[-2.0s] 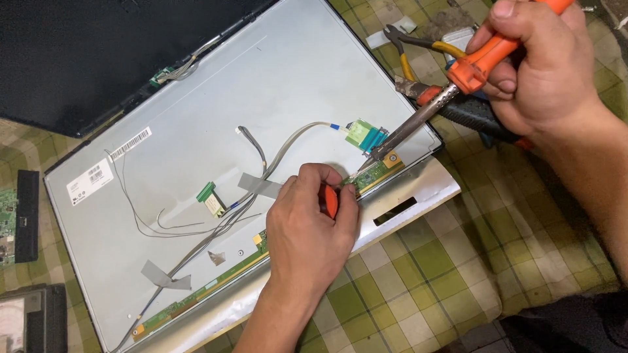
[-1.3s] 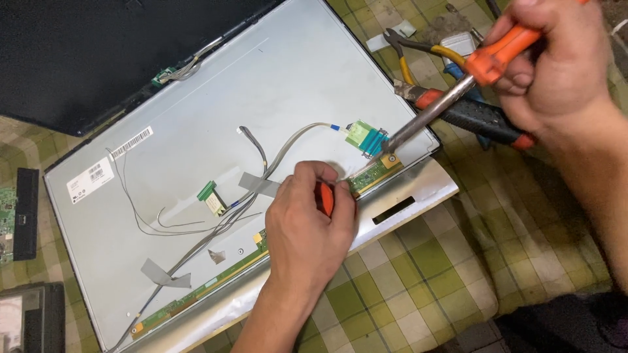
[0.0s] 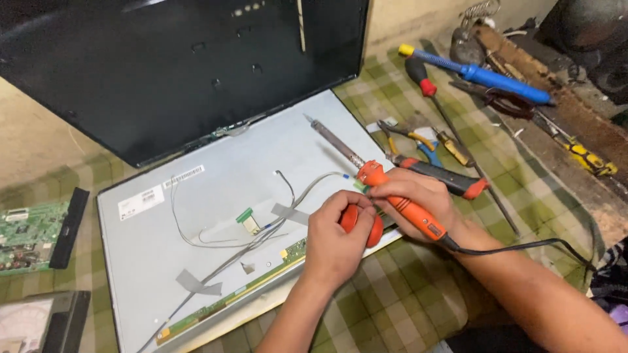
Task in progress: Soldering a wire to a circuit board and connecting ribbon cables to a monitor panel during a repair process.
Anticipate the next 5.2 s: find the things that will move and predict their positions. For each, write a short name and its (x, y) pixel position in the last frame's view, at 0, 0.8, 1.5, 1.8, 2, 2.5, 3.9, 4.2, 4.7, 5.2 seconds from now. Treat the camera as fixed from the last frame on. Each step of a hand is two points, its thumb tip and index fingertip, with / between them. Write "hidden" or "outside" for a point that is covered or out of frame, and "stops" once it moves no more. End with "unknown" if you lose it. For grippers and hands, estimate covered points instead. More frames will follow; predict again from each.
orange soldering iron: (373, 176) (472, 138) (454, 169) (451, 171) (450, 171) (450, 171) (451, 173) (451, 173) (454, 179) (455, 180)
red solder spool: (361, 225) (356, 234) (365, 237) stops
left hand: (368, 210)/(369, 207) (361, 226)/(356, 231) (369, 225)/(365, 225) stops
right hand: (373, 202)/(368, 194) (497, 120)/(489, 129) (473, 153)/(464, 154) (471, 152)/(459, 153) (470, 152)/(459, 154) (469, 154)/(458, 153) (468, 156)/(458, 157) (470, 157)/(460, 156) (468, 169)/(464, 165) (468, 172)/(463, 165)

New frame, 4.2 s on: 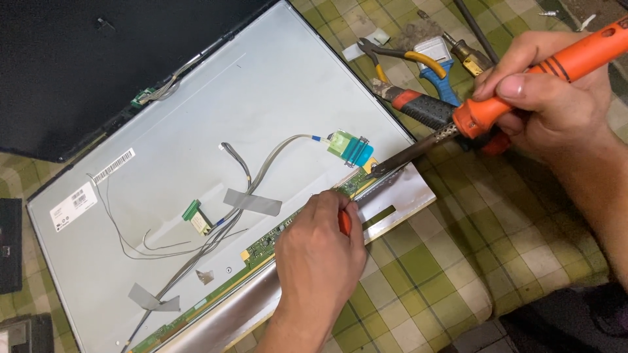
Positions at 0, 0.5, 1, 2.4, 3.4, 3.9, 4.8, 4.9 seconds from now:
orange soldering iron: (472, 118) (477, 129) (480, 132) (514, 78) (508, 85) (506, 89) (487, 129) (485, 131)
red solder spool: (344, 222) (345, 224) (345, 223) (266, 187) (286, 170) stops
left hand: (349, 206)/(345, 212) (348, 207)/(346, 211) (349, 206)/(345, 212) (329, 196)/(325, 187) (343, 189)/(346, 186) (349, 187)/(345, 186) stops
right hand: (508, 88)/(489, 86) (503, 112)/(495, 102) (503, 116)/(493, 104) (576, 51)/(552, 51) (568, 59)/(538, 59) (565, 63)/(535, 65) (526, 104)/(495, 104) (519, 107)/(496, 106)

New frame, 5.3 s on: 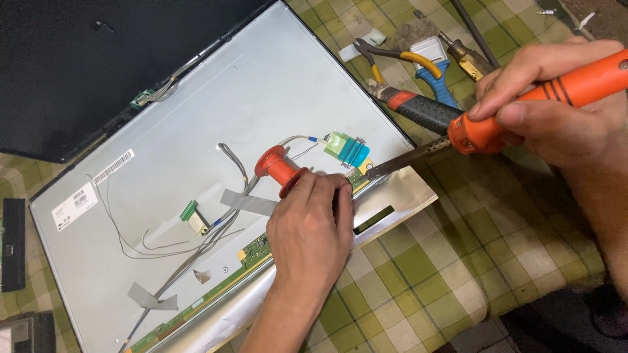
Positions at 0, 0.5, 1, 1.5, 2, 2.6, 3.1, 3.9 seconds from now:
right hand: (498, 112)/(477, 110) (499, 111)/(482, 107) (509, 108)/(487, 101) (503, 111)/(483, 108) (497, 113)/(477, 108) (511, 109)/(487, 105) (500, 114)/(480, 112) (519, 111)/(489, 107)

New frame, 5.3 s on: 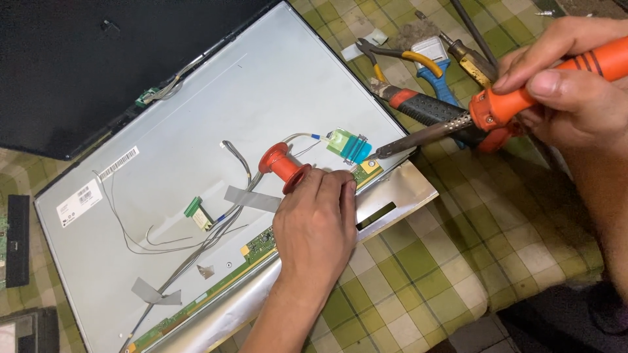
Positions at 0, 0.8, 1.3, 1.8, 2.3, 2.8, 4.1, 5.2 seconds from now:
orange soldering iron: (490, 109) (505, 98) (508, 96) (515, 86) (519, 82) (519, 82) hidden outside
left hand: (346, 182)/(347, 180) (344, 188)/(344, 184) (340, 193)/(342, 178) (338, 205)/(331, 187) (339, 205)/(331, 185) (339, 204)/(335, 192) (166, 232)/(161, 198) (218, 233)/(233, 232)
right hand: (533, 83)/(508, 86) (552, 65)/(524, 71) (559, 65)/(529, 69) (573, 54)/(546, 57) (577, 49)/(548, 51) (580, 48)/(551, 50) outside (428, 2)/outside

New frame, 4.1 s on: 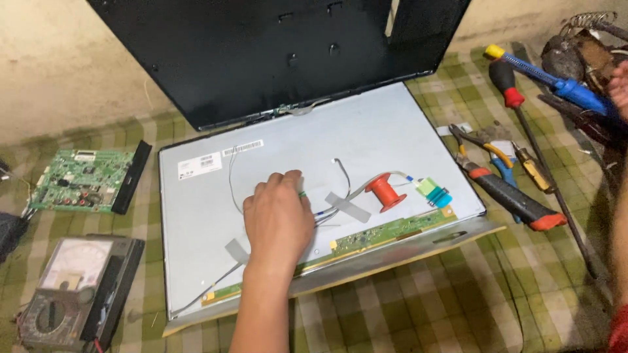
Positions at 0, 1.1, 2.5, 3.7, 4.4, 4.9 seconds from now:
thin gray wire: (234, 199) (240, 203) (410, 214) (428, 195) (435, 203) (427, 190)
left hand: (298, 199)/(297, 175) (325, 216)/(333, 219) (422, 187)/(428, 170) (434, 198)/(441, 210) (440, 202)/(445, 215) (424, 194)/(433, 200)
right hand: (605, 72)/(620, 79) (519, 114)/(519, 112) (417, 227)/(426, 263) (470, 172)/(436, 154) (471, 180)/(451, 168) (461, 179)/(455, 181)

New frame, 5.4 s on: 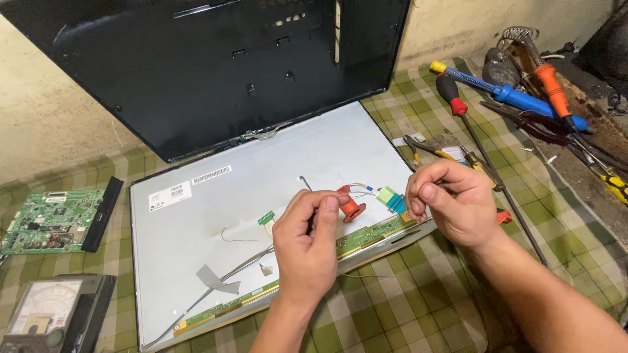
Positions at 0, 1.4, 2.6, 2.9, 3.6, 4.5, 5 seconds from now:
thin gray wire: (375, 194) (370, 197) (224, 216) (206, 218) (215, 255) stops
black and red utility knife: (502, 217) (502, 217) (502, 217) (502, 217) (476, 178) (337, 283) (388, 315)
left hand: (332, 200)/(346, 199) (351, 210)/(359, 211) (63, 168)/(91, 159) (146, 197)/(149, 201) (254, 292)/(158, 267) (298, 298)/(282, 271) (306, 319)/(280, 288)
right hand: (422, 190)/(417, 193) (389, 207)/(386, 196) (457, 169)/(463, 154) (476, 148)/(478, 149) (460, 163)/(456, 155) (357, 258)/(359, 248) (333, 268)/(341, 263)

